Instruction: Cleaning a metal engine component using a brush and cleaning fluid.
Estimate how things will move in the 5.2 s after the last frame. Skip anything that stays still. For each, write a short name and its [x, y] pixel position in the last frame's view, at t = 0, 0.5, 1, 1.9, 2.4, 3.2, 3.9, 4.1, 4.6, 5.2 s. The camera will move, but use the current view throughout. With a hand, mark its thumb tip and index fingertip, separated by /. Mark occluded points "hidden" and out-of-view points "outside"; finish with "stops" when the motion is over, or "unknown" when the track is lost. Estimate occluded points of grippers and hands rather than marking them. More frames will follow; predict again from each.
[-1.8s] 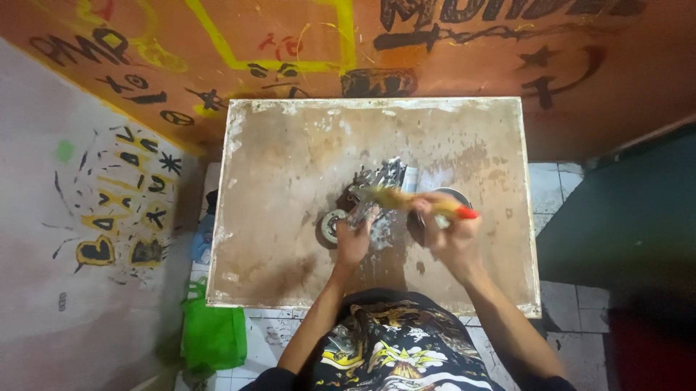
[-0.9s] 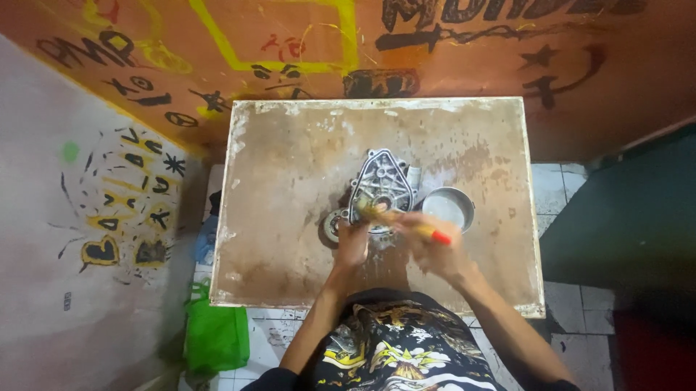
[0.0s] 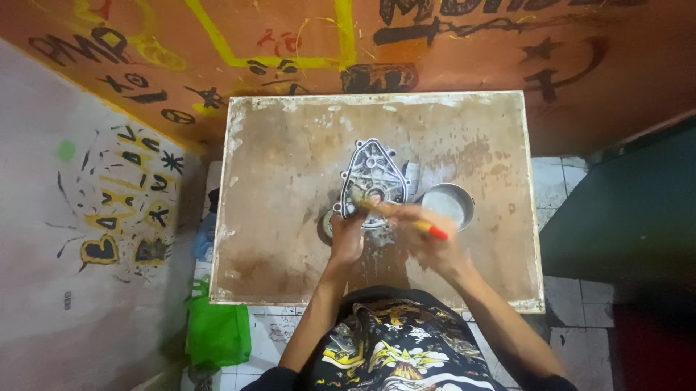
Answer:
wooden paintbrush with red tip: [402, 218] [406, 208] [412, 215] [418, 225] [403, 252] [434, 217] [434, 234] [433, 223] [405, 239] [414, 231]
teardrop-shaped metal engine cover: [373, 185] [380, 186] [383, 189] [386, 188] [382, 192] [387, 204] [381, 208] [387, 206] [390, 198] [386, 197]
left hand: [370, 207]/[374, 200] [376, 211]/[380, 200] [374, 214]/[374, 200] [377, 213]/[380, 219] [380, 214]/[381, 221] [376, 218]/[368, 241] [376, 222]/[377, 209] [383, 224]/[382, 224] [381, 217]/[381, 214] [379, 217]/[382, 212]
right hand: [393, 233]/[390, 219] [401, 225]/[399, 218] [408, 226]/[401, 224] [421, 224]/[424, 212] [405, 251]/[405, 252] [436, 216]/[435, 205] [426, 246]/[421, 243] [437, 224]/[438, 220] [411, 236]/[411, 232] [409, 244]/[404, 243]

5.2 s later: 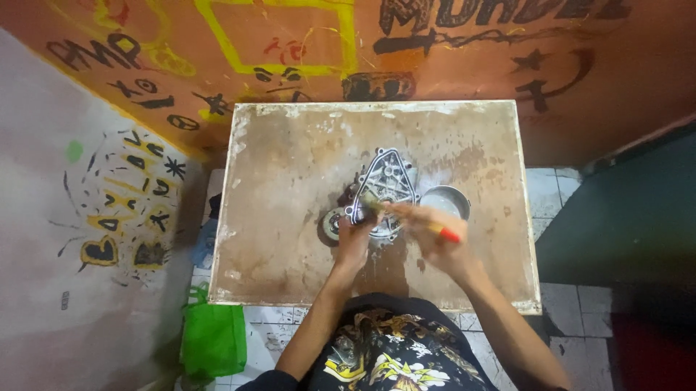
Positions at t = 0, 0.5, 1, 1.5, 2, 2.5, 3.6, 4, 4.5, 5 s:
wooden paintbrush with red tip: [411, 218] [424, 197] [437, 185] [407, 225] [400, 235] [416, 236] [425, 262] [424, 261] [424, 260] [421, 255]
teardrop-shaped metal engine cover: [384, 193] [385, 201] [389, 199] [365, 188] [373, 203] [377, 217] [396, 239] stops
left hand: [377, 212]/[380, 209] [381, 215]/[383, 210] [387, 211]/[387, 211] [358, 203]/[366, 194] [366, 219]/[375, 212] [372, 231]/[373, 221] [382, 241]/[378, 232] stops
right hand: [406, 231]/[402, 230] [414, 214]/[415, 204] [433, 193]/[430, 184] [408, 228]/[407, 220] [398, 247]/[398, 240] [416, 232]/[412, 236] [417, 246]/[419, 250] [415, 240]/[420, 247] [414, 244]/[421, 253] [416, 246]/[422, 249]

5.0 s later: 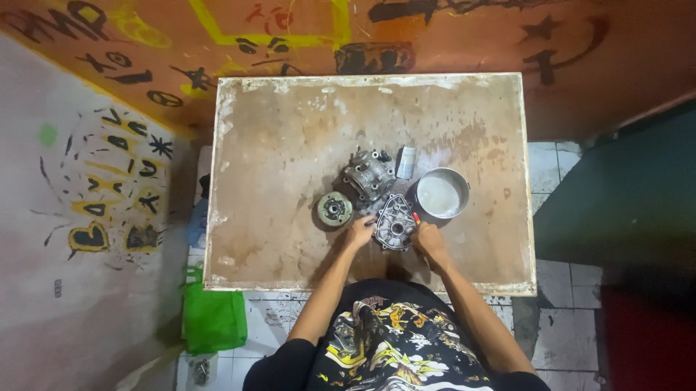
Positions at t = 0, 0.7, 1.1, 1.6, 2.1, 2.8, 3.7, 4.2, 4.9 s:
wooden paintbrush with red tip: [421, 239] [421, 246] [426, 257] [426, 258] [433, 250] [435, 252] [440, 232] [452, 234] [435, 244]
round metal clutch assembly: [334, 209] [336, 208] [336, 208] [335, 207] [334, 220] stops
round metal bowl of cleaning fluid: [442, 193] [442, 193] [442, 193] [442, 193] [442, 193] [443, 193] [443, 189] [455, 191] [458, 195]
left hand: [377, 224]/[375, 216] [359, 215]/[341, 190] [356, 219]/[340, 189] [356, 220]/[341, 190] [354, 234]/[341, 204] [352, 224]/[342, 205] stops
right hand: [416, 231]/[422, 233] [412, 241]/[418, 245] [413, 239]/[419, 247] [412, 236]/[415, 236] [420, 231]/[422, 240] [430, 221]/[426, 232] [447, 208]/[440, 217] [457, 210]/[451, 221] [446, 214]/[448, 217]

